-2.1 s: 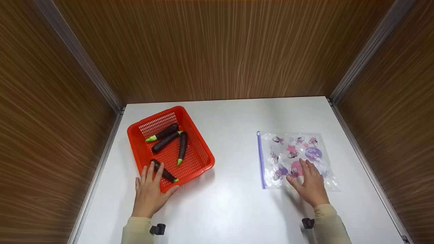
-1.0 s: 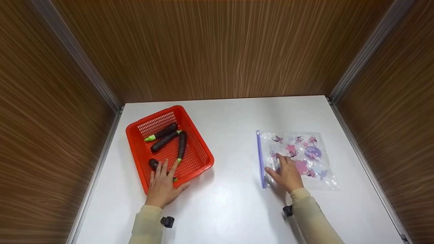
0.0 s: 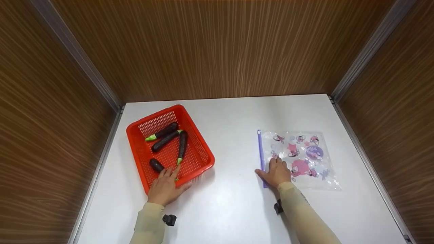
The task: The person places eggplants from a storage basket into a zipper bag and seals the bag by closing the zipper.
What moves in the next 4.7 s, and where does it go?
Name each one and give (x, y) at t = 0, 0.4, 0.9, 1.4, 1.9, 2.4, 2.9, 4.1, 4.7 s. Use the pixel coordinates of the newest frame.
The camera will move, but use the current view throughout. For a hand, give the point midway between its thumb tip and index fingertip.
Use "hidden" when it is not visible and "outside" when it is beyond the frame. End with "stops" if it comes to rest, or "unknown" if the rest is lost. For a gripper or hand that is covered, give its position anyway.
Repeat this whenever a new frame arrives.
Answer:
red plastic basket: (170, 148) (170, 148) (170, 148) (170, 148) (171, 149) (172, 149) (176, 150) (187, 159) (187, 160)
clear printed zipper bag: (297, 159) (297, 160) (295, 158) (293, 156) (293, 157) (293, 156) (294, 156) (293, 156) (286, 154)

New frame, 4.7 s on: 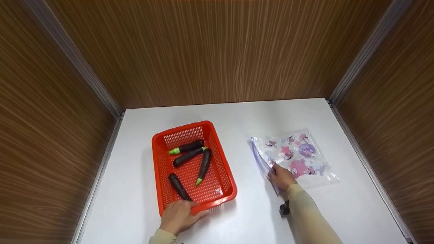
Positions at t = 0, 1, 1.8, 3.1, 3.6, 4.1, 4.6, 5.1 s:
dark purple eggplant: (205, 166) (205, 166) (205, 166) (205, 166) (205, 166) (205, 166) (201, 164) (195, 166)
left hand: (208, 207) (205, 201) (199, 187) (209, 169) (208, 172) (209, 179) (205, 180) (203, 179)

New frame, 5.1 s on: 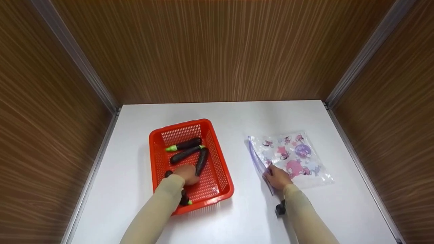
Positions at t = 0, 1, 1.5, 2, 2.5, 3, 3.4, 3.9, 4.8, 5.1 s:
clear printed zipper bag: (289, 161) (289, 160) (289, 160) (289, 160) (290, 159) (289, 158) (289, 156) (285, 154) (282, 151) (281, 151)
dark purple eggplant: (201, 163) (198, 158) (199, 158) (197, 156) (199, 150) (212, 152) (216, 151) (224, 156) (244, 163) (245, 163)
left hand: (200, 177) (196, 164) (195, 158) (194, 158) (195, 156) (206, 159) (210, 157) (220, 163) (238, 168) (240, 167)
right hand: (270, 172) (270, 171) (270, 171) (269, 172) (270, 174) (272, 173) (274, 170) (275, 168) (278, 168) (279, 168)

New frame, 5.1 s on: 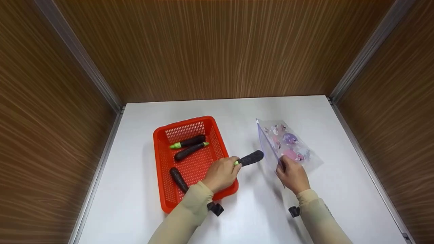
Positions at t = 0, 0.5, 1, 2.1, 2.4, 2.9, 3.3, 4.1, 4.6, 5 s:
clear printed zipper bag: (285, 146) (283, 146) (284, 146) (272, 149) (270, 150) (268, 152) (268, 152) (265, 154) stops
dark purple eggplant: (249, 159) (251, 160) (253, 158) (258, 162) (260, 163) (262, 166) (266, 167) (267, 165) (267, 158) (264, 154)
left hand: (244, 164) (246, 163) (247, 163) (253, 165) (255, 165) (259, 167) (263, 168) (262, 171) (265, 163) unknown

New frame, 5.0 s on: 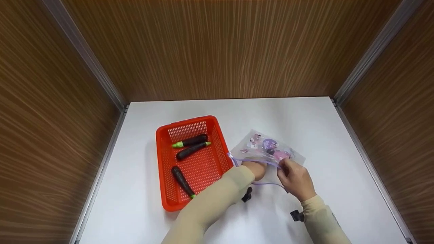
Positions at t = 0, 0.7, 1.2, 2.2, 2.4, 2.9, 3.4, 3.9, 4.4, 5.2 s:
dark purple eggplant: (265, 154) (260, 148) (257, 146) (262, 144) stops

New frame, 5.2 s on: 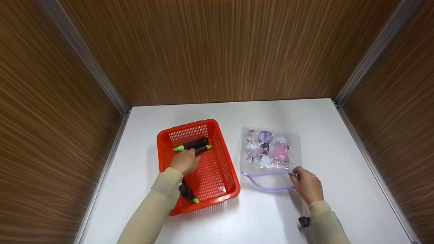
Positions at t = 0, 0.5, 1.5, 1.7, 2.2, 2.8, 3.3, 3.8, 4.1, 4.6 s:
dark purple eggplant: (195, 152) (195, 152) (195, 152) (195, 152) (190, 160) (189, 160) (190, 161) (191, 159) (191, 157) (195, 154)
left hand: (201, 154) (194, 153) (188, 158) (188, 159) (188, 165) (187, 167) (187, 165) (188, 161) (188, 161) (194, 159)

